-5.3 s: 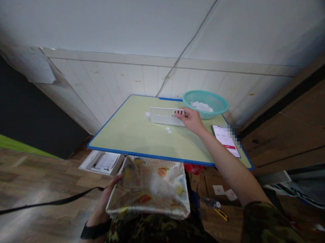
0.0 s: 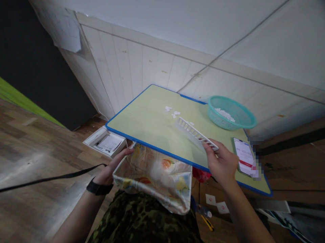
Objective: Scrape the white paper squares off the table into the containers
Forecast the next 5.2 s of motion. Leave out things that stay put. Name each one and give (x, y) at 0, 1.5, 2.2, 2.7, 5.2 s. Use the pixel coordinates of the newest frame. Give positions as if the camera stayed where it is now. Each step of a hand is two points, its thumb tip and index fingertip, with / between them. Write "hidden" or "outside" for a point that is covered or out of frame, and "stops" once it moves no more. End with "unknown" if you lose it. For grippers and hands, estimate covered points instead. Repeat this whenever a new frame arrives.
white slotted plastic scraper: (196, 134) (185, 134) (183, 151) (189, 135) (197, 110)
right hand: (206, 145)/(205, 141) (197, 141)/(195, 139) (198, 156)/(195, 154) (202, 145)/(202, 139) (206, 110)/(206, 110)

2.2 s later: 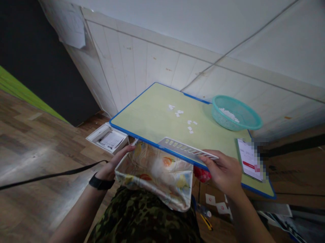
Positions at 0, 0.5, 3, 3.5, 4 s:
white slotted plastic scraper: (187, 150) (193, 135) (201, 109) (203, 110) (206, 109)
right hand: (202, 155)/(199, 153) (206, 145)/(207, 138) (211, 110)/(210, 109) (213, 109)/(213, 109) (216, 109)/(215, 110)

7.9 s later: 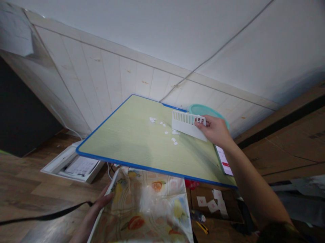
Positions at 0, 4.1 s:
white slotted plastic scraper: (188, 124) (182, 122)
left hand: (115, 182)/(113, 169) (98, 187)/(105, 176)
right hand: (197, 124)/(197, 124) (190, 121)/(190, 120)

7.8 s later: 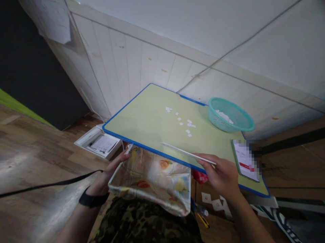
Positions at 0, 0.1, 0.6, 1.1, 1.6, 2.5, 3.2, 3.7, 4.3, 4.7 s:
white slotted plastic scraper: (188, 154) (188, 156) (190, 162) (192, 155) (188, 134) (197, 118) (196, 114) (188, 115) (190, 120) (185, 121)
right hand: (202, 161)/(194, 158) (204, 163)/(194, 159) (205, 167)/(197, 165) (205, 162)/(201, 159) (200, 142)/(195, 136) (206, 124)/(204, 121) (205, 120)/(202, 118) (195, 120)/(191, 117) (198, 129)/(195, 125) (194, 131)/(190, 126)

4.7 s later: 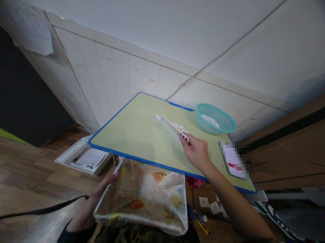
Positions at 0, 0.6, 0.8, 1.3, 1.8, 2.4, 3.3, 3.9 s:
white slotted plastic scraper: (174, 129) (173, 131) (174, 130) (172, 136) (172, 146) (183, 160) (182, 157) (174, 164)
right hand: (183, 138)/(179, 134) (182, 141)/(178, 136) (183, 141)/(179, 136) (183, 143)/(179, 139) (184, 152)/(178, 150) (196, 167)/(189, 163) (193, 164)/(186, 161) (188, 169)/(180, 167)

